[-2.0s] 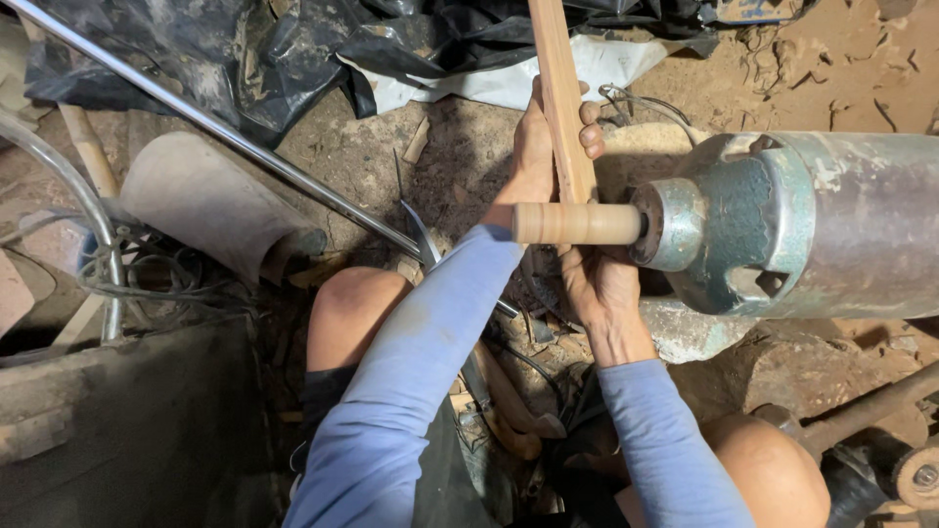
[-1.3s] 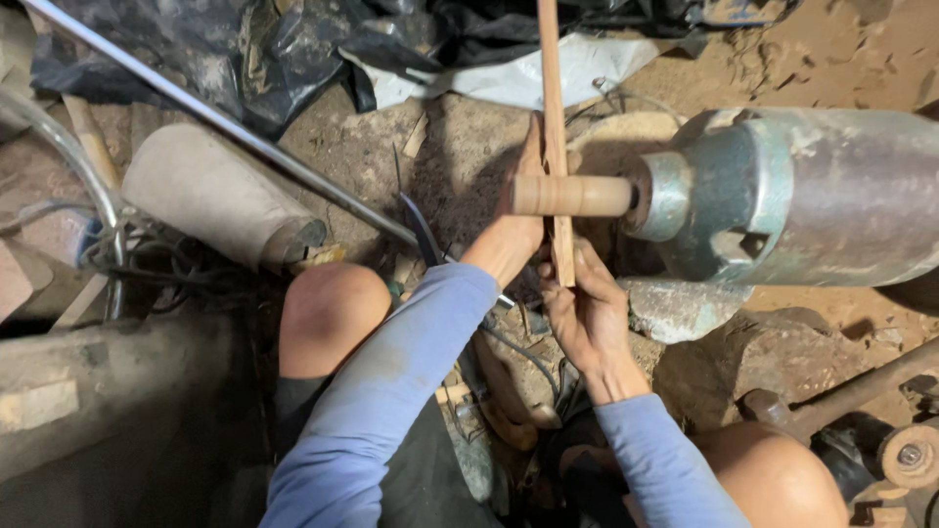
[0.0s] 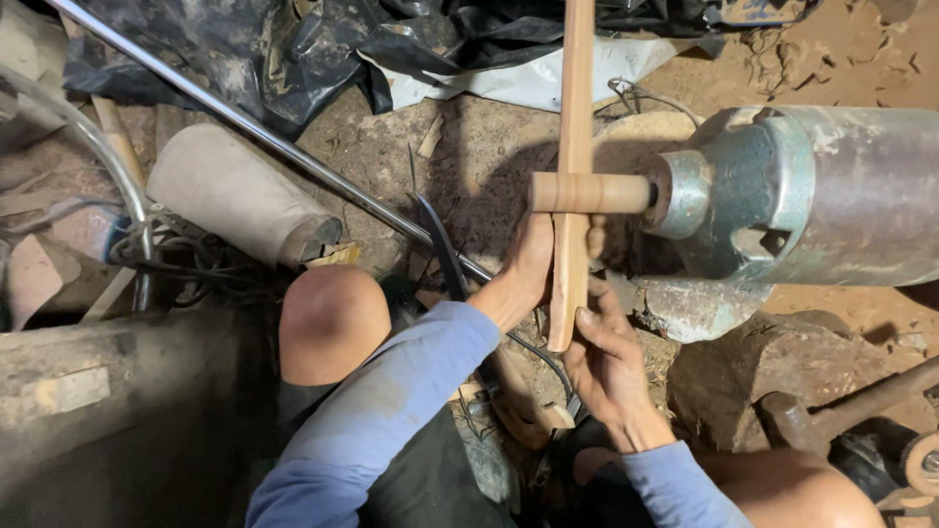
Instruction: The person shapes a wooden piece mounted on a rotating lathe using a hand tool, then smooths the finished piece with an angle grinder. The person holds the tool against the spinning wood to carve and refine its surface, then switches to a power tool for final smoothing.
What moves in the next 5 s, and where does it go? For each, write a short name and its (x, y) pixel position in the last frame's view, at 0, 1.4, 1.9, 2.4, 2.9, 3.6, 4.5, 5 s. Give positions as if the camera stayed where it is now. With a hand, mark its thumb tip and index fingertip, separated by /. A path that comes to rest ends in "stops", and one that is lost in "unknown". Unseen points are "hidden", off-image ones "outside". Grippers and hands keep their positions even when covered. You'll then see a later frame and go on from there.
long carved wooden knife sheath: (575, 154) (583, 125) (580, 180) (581, 149) (599, 207) (597, 175) (546, 262) (582, 160)
left hand: (568, 186)/(596, 207) (575, 163)/(605, 176) (560, 232)/(591, 251) (563, 189)/(595, 209) (583, 251)/(612, 281) (579, 234)/(615, 257) (539, 255)/(578, 277) (562, 143)/(596, 168)
right hand: (583, 306)/(579, 277) (599, 281)/(594, 251) (581, 357)/(575, 322) (592, 303)/(578, 271) (569, 376)/(583, 314) (580, 351)/(585, 301) (550, 436)/(556, 384) (597, 287)/(567, 266)

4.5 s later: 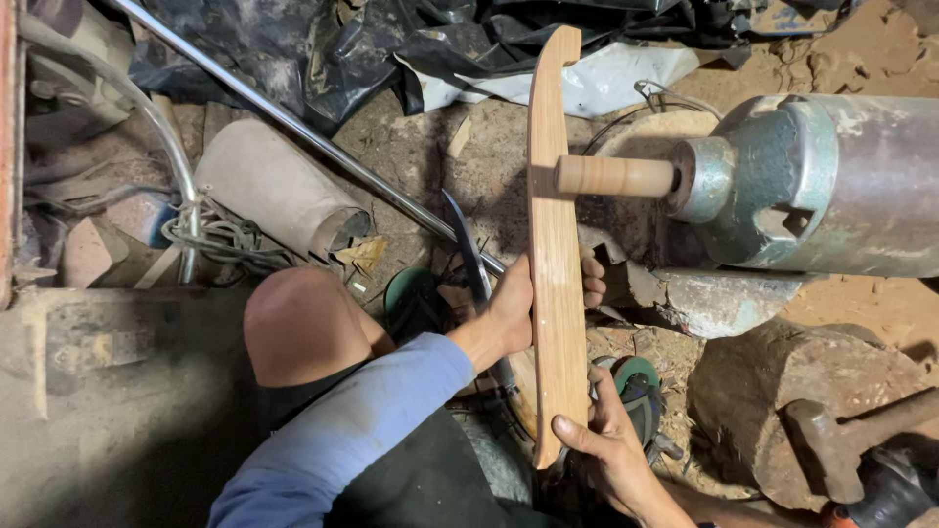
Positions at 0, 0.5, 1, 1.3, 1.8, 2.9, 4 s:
long carved wooden knife sheath: (555, 246) (591, 149) (590, 214) (566, 179) (559, 116) (572, 98) (590, 61)
left hand: (549, 240)/(586, 261) (572, 135)/(605, 161) (579, 196)/(603, 230) (548, 182)/(542, 179) (539, 154)/(544, 154) (550, 130)/(556, 133) (554, 129)/(569, 121)
right hand: (557, 415)/(563, 369) (604, 269)/(575, 250) (580, 348)/(562, 307) (600, 344)/(559, 317) (546, 297)/(540, 262) (545, 219)/(540, 217) (545, 199)/(545, 195)

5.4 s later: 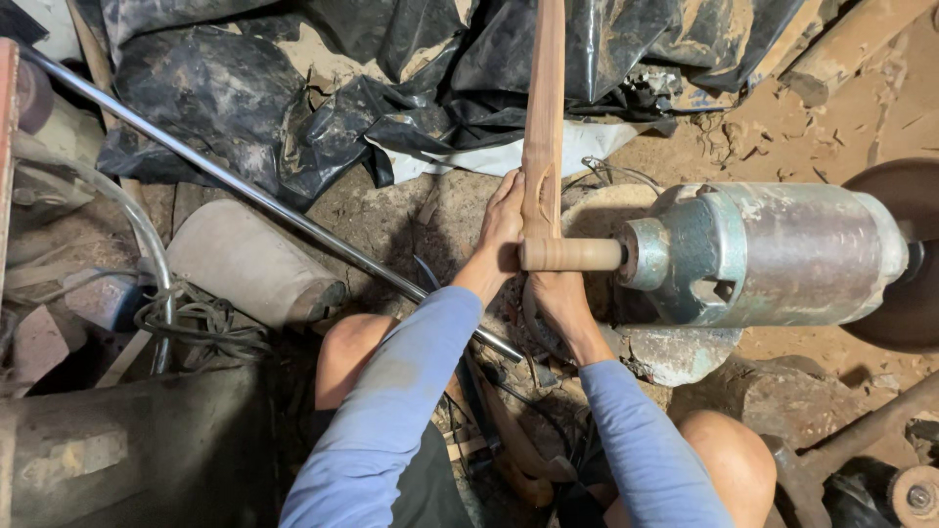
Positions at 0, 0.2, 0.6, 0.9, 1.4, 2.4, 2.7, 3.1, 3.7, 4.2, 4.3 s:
long carved wooden knife sheath: (546, 125) (545, 125) (541, 128) (534, 128) (532, 135) (525, 168) (511, 138) (522, 167) (518, 201) (519, 150) (514, 145)
left hand: (521, 175)/(533, 165) (519, 174)/(534, 164) (512, 196)/(513, 186) (514, 178)/(530, 169) (509, 190)/(508, 183) (501, 236)/(514, 231) (491, 206)/(490, 194) (494, 242)/(498, 229) (496, 270)/(496, 257) (497, 220)/(497, 207) (494, 210)/(499, 200)
right hand: (525, 246)/(526, 239) (522, 250)/(524, 242) (515, 266)/(515, 264) (517, 251)/(525, 235) (515, 261)/(510, 258) (505, 312)/(502, 306) (500, 276)/(494, 271) (500, 317)/(495, 300) (504, 343)/(503, 327) (508, 289)/(507, 282) (506, 280)/(505, 278)

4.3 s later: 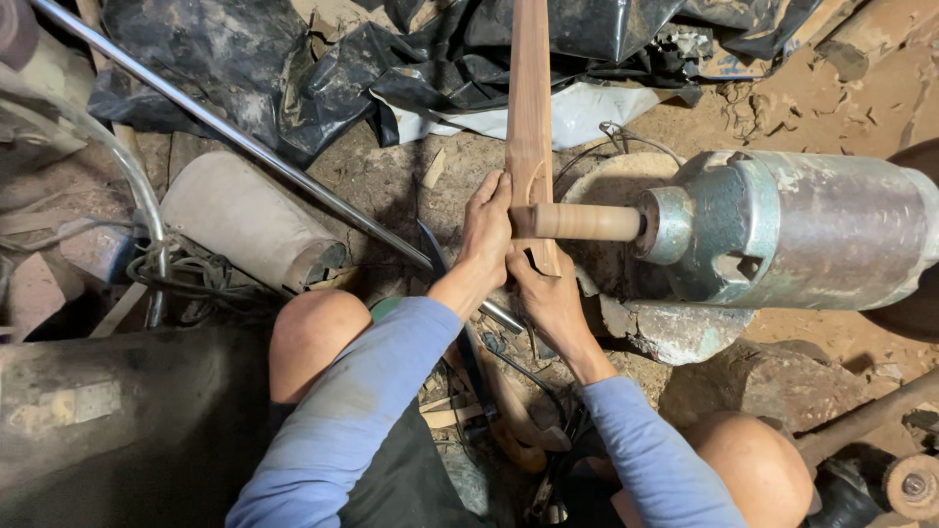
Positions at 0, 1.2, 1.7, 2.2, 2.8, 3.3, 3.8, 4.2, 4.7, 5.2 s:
long carved wooden knife sheath: (530, 110) (496, 362) (553, 372) (547, 327) (547, 337) (537, 364) (548, 352) (533, 364) (511, 429) (509, 437)
left hand: (504, 180)/(509, 170) (388, 205)/(416, 220) (504, 199)/(526, 196) (515, 167)/(536, 173) (510, 181)/(538, 174) (521, 203)/(557, 207) (517, 190)/(551, 191) (517, 200)/(564, 209) (499, 251)/(516, 235) (481, 243)/(513, 244)
right hand: (512, 253)/(511, 252) (506, 406)/(518, 318) (518, 355)/(556, 287) (522, 326)/(545, 261) (516, 337)/(556, 273) (503, 366)/(562, 302) (518, 348)/(571, 290) (499, 358)/(566, 294) (485, 427)/(545, 359) (503, 390)/(523, 340)

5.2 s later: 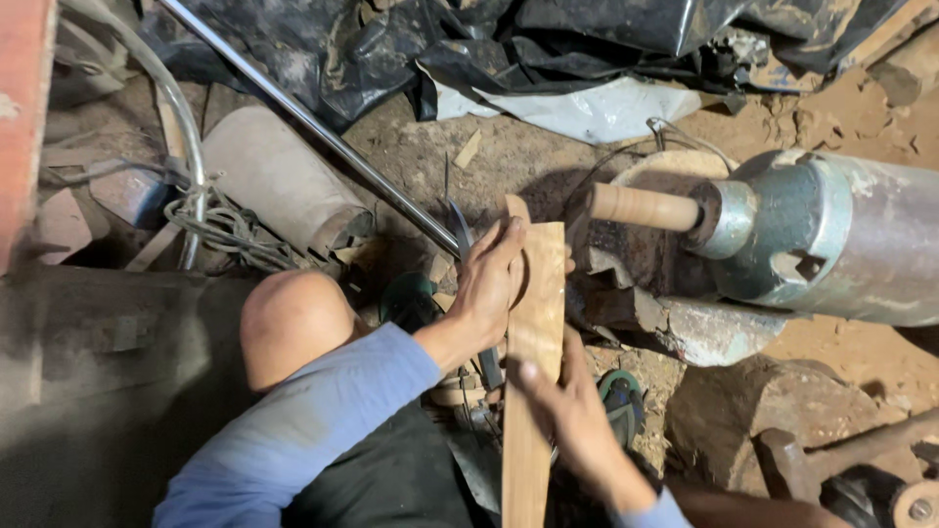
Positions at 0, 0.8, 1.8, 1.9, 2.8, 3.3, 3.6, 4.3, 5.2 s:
long carved wooden knife sheath: (530, 411) (584, 399) (593, 376) (595, 377) (573, 381) (562, 332) (555, 321) (552, 382) (571, 346)
left hand: (519, 221)/(548, 226) (581, 240)/(602, 233) (564, 210)/(580, 189) (564, 210)/(580, 188) (561, 196)/(589, 215) (553, 145)/(563, 153) (543, 135)/(560, 144) (518, 200)/(544, 202) (541, 178)/(550, 174)
right hand: (527, 365)/(546, 322) (586, 354)/(578, 353) (577, 319)/(574, 306) (580, 321)/(577, 304) (559, 352)/(585, 288) (555, 276)/(549, 261) (544, 275)/(542, 257) (538, 341)/(529, 323) (554, 297)/(555, 283)

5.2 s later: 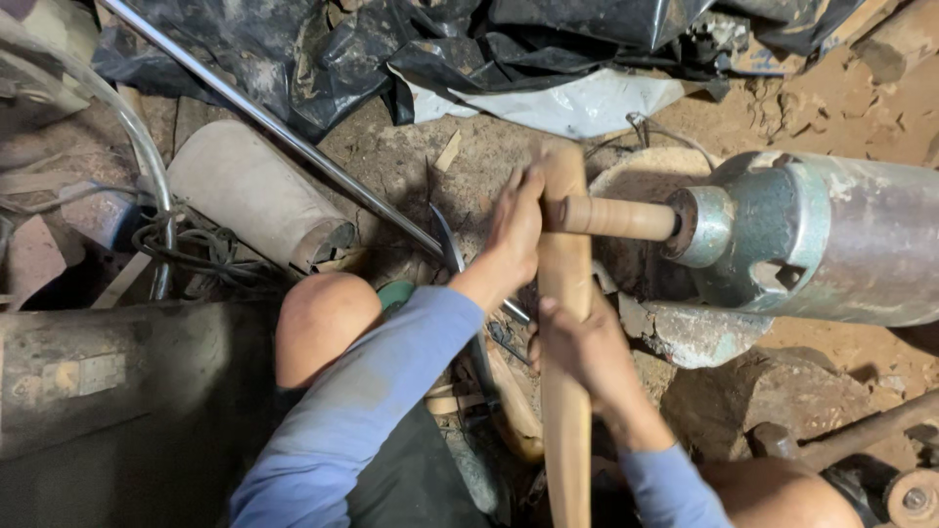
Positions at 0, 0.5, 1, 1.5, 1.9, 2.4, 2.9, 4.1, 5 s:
long carved wooden knife sheath: (565, 349) (566, 333) (594, 272) (590, 371) (589, 359) (593, 194) (585, 271) (562, 416) (569, 329)
left hand: (531, 173)/(541, 167) (539, 156)/(602, 174) (534, 142)/(567, 129) (535, 230)/(579, 241) (529, 220)/(578, 224) (520, 71)/(570, 61) (521, 137)/(552, 138) (531, 273)/(565, 271) (544, 201)/(590, 210)
right hand: (546, 300)/(547, 284) (541, 363)/(533, 351) (575, 279)/(581, 272) (563, 409)/(567, 393) (557, 409)/(567, 385) (578, 282)/(578, 264) (558, 360)/(563, 342) (531, 513)/(542, 459) (542, 424)/(556, 391)

